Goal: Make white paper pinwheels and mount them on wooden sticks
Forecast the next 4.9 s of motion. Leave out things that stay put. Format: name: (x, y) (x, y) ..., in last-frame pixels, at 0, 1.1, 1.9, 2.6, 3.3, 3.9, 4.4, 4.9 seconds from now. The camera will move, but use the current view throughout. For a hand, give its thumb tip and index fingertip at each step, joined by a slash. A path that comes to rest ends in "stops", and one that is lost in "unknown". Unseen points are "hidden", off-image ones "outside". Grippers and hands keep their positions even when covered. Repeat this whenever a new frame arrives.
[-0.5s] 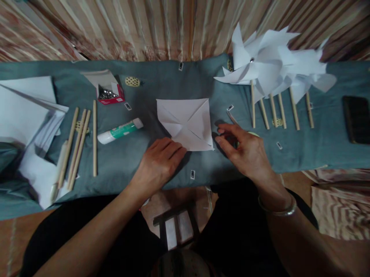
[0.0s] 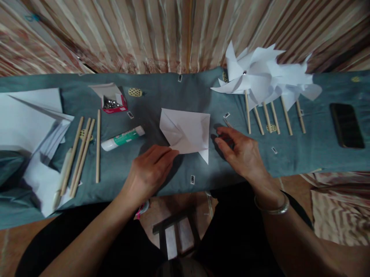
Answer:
white paper pinwheel without a stick: (186, 134) (191, 146) stops
left hand: (172, 159)/(177, 153) (158, 164)/(161, 157) (182, 180)/(188, 166) (187, 177)/(189, 166) (184, 168)/(185, 167) (184, 168)/(188, 162) (184, 166)/(187, 160) (183, 164)/(188, 160)
right hand: (217, 139)/(215, 130) (226, 143)/(219, 132) (222, 147)/(213, 136) (215, 153)/(202, 149) (201, 162)/(198, 156) (194, 154)/(193, 153) (196, 154)/(193, 154) (199, 154)/(189, 151)

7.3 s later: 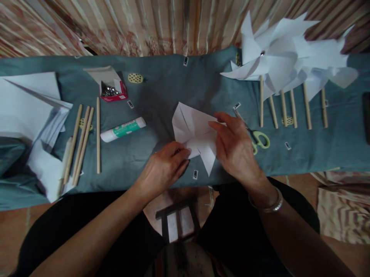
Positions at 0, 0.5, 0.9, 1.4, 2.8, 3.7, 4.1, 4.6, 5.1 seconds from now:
white paper pinwheel without a stick: (195, 137) (197, 138) (195, 138) (192, 137) (190, 136) (185, 139) stops
left hand: (187, 160)/(189, 154) (185, 160)/(189, 153) (179, 154)/(186, 148) (172, 147)/(181, 142) (186, 165)/(186, 164) (184, 169)/(183, 168) (185, 170)/(186, 166) (185, 171)/(192, 162) (185, 170)/(191, 162)
right hand: (219, 135)/(205, 124) (222, 126)/(219, 112) (222, 129)/(221, 118) (218, 139)/(217, 128) (216, 151)/(206, 145) (203, 155)/(196, 154) (198, 149)/(194, 150) (196, 148)/(194, 150) (195, 146)/(193, 150)

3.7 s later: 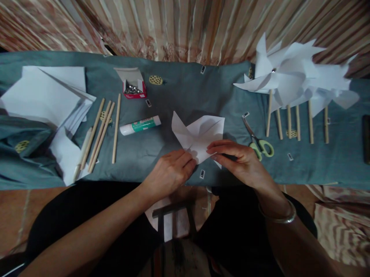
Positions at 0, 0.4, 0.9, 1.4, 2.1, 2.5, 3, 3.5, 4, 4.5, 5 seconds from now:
left hand: (194, 167)/(193, 166) (194, 168)/(195, 165) (195, 168)/(201, 161) stops
right hand: (213, 156)/(207, 154) (208, 150)/(205, 150) (206, 149)/(204, 150) (205, 147)/(203, 150) (205, 147)/(203, 150) (205, 147)/(199, 148) (202, 149)/(192, 144) (200, 152)/(191, 146) (202, 151)/(191, 143) (204, 149)/(196, 140) (215, 125)/(216, 106)

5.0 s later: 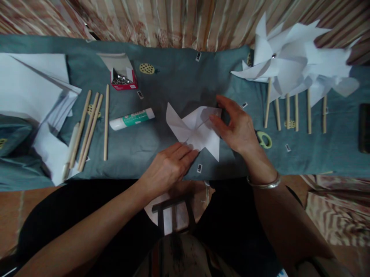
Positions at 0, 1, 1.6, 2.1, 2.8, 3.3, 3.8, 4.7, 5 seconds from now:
white paper pinwheel without a stick: (195, 131) (199, 135) (200, 134) (199, 135) (203, 142) (201, 140) stops
left hand: (192, 162)/(198, 154) (176, 137)/(187, 132) (200, 165)/(200, 159) (198, 163)/(196, 162) (193, 170)/(195, 167) (195, 170)/(197, 168) (197, 171)/(206, 162) (201, 169)/(208, 164) (201, 169)/(208, 163)
right hand: (212, 117)/(212, 97) (222, 147)/(219, 143) (226, 145)/(226, 141) (233, 144)/(229, 136) (225, 163)/(221, 163) (211, 149)/(208, 150) (210, 146)/(207, 147) stops

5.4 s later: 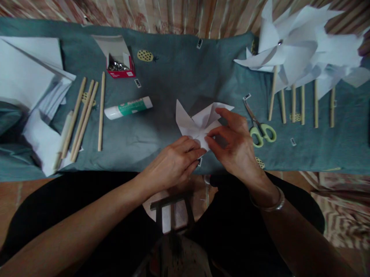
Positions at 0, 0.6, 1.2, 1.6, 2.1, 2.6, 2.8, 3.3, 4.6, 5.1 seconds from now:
left hand: (200, 161)/(207, 156) (200, 160)/(205, 155) (200, 159)/(207, 155) (199, 159)/(206, 155) (199, 159)/(207, 155) (199, 159)/(206, 155) (202, 159)/(208, 151) (208, 154)/(204, 143) stops
right hand: (209, 137)/(208, 139) (214, 136)/(205, 134) (210, 137)/(205, 134) (209, 138)/(205, 134) (211, 139)/(202, 133) (212, 141)/(199, 137) (212, 142)/(197, 136) (211, 139)/(199, 137) (213, 139)/(200, 133) (210, 128)/(214, 112)

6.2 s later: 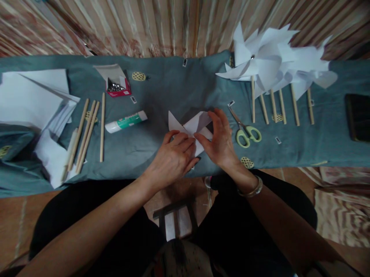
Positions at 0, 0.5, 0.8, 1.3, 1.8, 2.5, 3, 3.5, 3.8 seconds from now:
right hand: (198, 134)/(207, 112) (204, 134)/(211, 113) (205, 133)/(213, 113) (197, 134)/(213, 110) (196, 136)/(213, 112) (194, 137)/(209, 108) (195, 136)/(210, 110) (195, 135)/(210, 110) (211, 141)/(210, 118)

